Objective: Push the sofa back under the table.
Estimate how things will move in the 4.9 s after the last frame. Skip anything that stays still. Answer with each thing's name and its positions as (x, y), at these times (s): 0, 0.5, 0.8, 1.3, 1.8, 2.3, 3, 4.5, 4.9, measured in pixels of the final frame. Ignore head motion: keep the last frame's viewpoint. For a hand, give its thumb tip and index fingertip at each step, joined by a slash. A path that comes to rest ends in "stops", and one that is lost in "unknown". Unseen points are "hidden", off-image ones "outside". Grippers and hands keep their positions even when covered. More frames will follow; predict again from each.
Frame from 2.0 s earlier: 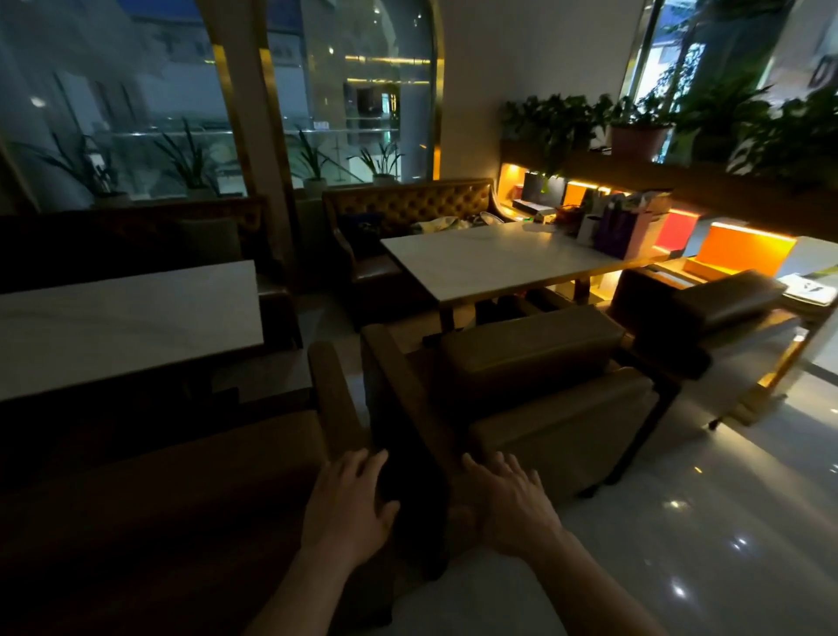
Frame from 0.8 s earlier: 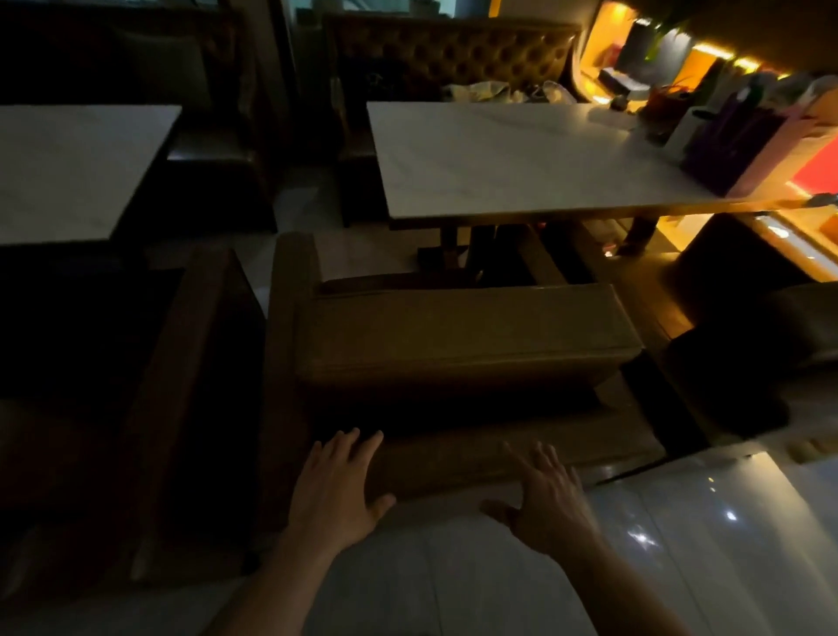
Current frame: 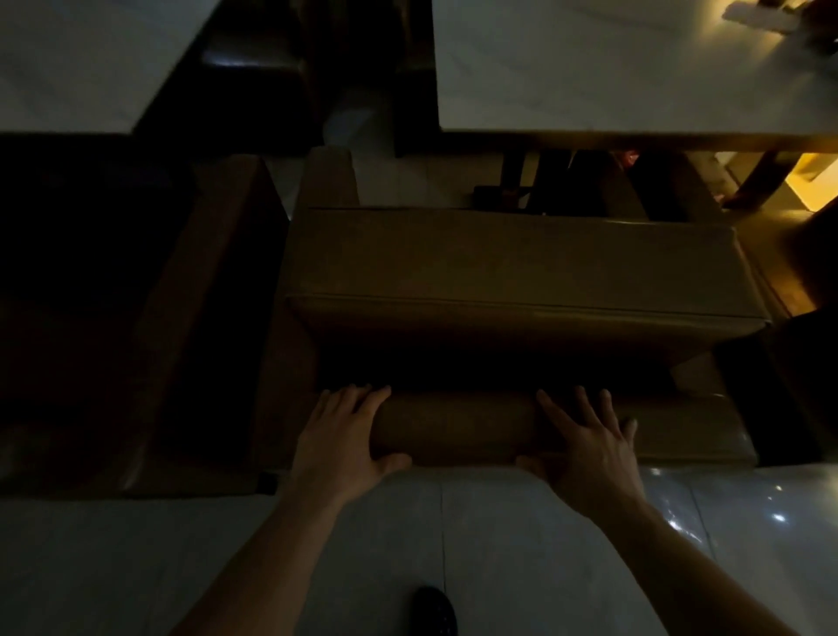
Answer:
brown leather sofa chair: (511, 308) (507, 354) (499, 365) (495, 325) (495, 315) (496, 321) stops
left hand: (415, 451)/(388, 376) (367, 551)/(341, 459) (344, 560)/(324, 467) (348, 477)/(326, 400) (356, 470)/(329, 397) (356, 477)/(329, 404) (355, 480)/(332, 405) (348, 485)/(325, 409) (349, 486)/(329, 409)
right hand: (516, 455)/(544, 384) (482, 551)/(511, 462) (461, 566)/(496, 474) (455, 484)/(484, 408) (464, 477)/(491, 404) (460, 485)/(489, 409) (448, 486)/(486, 405) (449, 495)/(484, 411) (448, 491)/(485, 412)

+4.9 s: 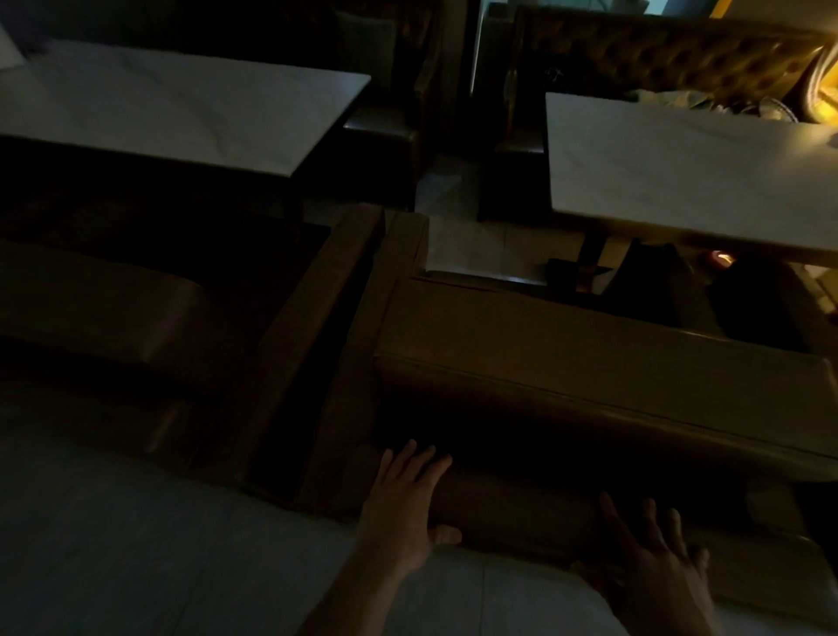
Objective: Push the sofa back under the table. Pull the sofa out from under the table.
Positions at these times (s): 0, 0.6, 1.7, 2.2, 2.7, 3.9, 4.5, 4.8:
brown leather sofa chair: (594, 397) outside stops
brown leather sofa chair: (799, 312) (799, 312) (799, 312) (799, 312) (799, 312) outside outside outside
left hand: (464, 527)/(451, 447) (464, 610)/(437, 489) unknown
right hand: (566, 556)/(607, 483) outside/(645, 543) unknown

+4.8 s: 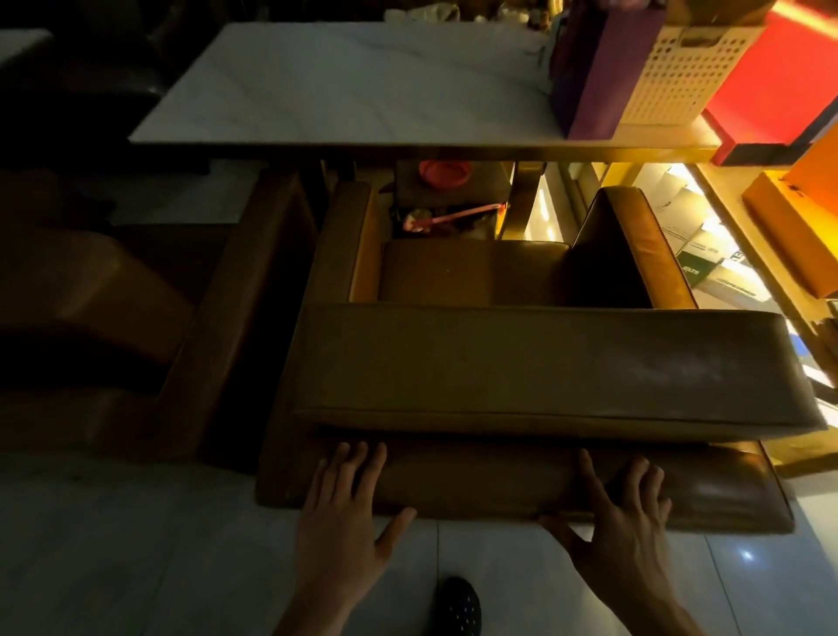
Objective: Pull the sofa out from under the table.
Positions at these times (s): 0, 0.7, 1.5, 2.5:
brown leather sofa chair: (537, 374) (521, 348) (505, 338) (508, 343)
left hand: (412, 509)/(381, 452) (389, 469)/(363, 415) (368, 446)/(347, 398) (374, 437)/(353, 383)
right hand: (543, 509)/(581, 460) (510, 467)/(553, 428) (501, 447)/(535, 411) (503, 438)/(539, 417)

